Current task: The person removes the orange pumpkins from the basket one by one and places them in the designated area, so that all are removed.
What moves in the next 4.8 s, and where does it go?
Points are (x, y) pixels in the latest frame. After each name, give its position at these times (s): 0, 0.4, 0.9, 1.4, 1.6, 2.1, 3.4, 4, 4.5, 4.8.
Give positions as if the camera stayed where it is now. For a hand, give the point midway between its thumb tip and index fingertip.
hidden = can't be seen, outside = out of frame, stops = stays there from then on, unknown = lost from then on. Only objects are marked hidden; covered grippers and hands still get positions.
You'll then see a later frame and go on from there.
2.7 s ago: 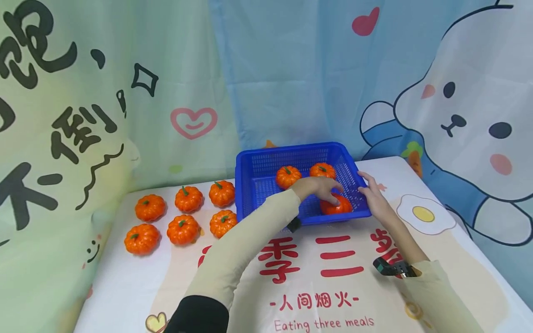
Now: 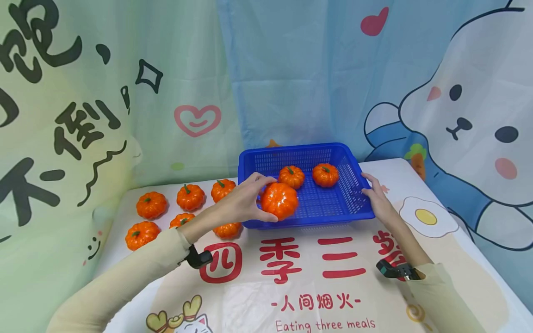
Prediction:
small orange pumpkin: (280, 201) (272, 199) (256, 204) (201, 216) (175, 225) (152, 254) (130, 276) stops
left hand: (284, 199) (276, 198) (266, 202) (210, 215) (182, 222) (160, 253) (140, 274) (140, 265) (181, 258) (211, 264)

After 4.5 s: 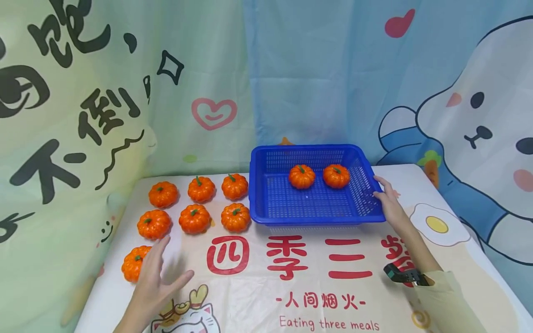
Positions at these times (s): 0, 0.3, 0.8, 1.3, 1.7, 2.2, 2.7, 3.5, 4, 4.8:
small orange pumpkin: (301, 177) (301, 177) (301, 177) (301, 177) (301, 177) (302, 177) (305, 178) (307, 178) (315, 168) (298, 197)
left hand: (191, 248) (220, 255) (259, 247) (298, 174) (308, 156) (310, 171) (313, 174) (315, 175) (321, 166) (305, 196)

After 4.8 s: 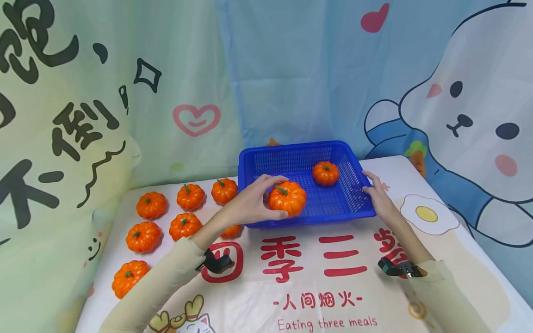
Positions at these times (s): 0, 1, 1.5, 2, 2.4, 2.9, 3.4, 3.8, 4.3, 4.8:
small orange pumpkin: (287, 199) (191, 260) (180, 267) stops
left hand: (294, 197) (203, 255) (192, 264) (192, 265) (192, 265) (191, 259) (194, 254) (203, 251) (219, 237) (260, 203)

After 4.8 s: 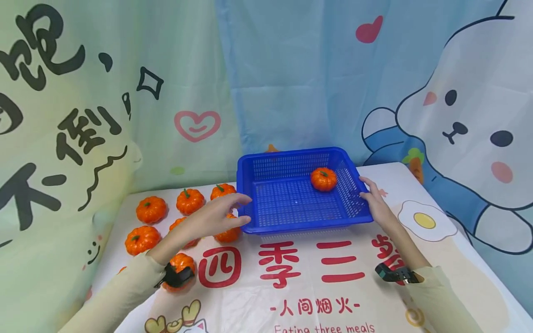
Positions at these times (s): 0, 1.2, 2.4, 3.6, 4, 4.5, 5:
small orange pumpkin: (323, 179) (323, 179) (325, 178) (304, 213) (274, 266) (231, 268) (228, 265)
left hand: (258, 207) (325, 170) (331, 175) (304, 213) (275, 264) (239, 265) (237, 262)

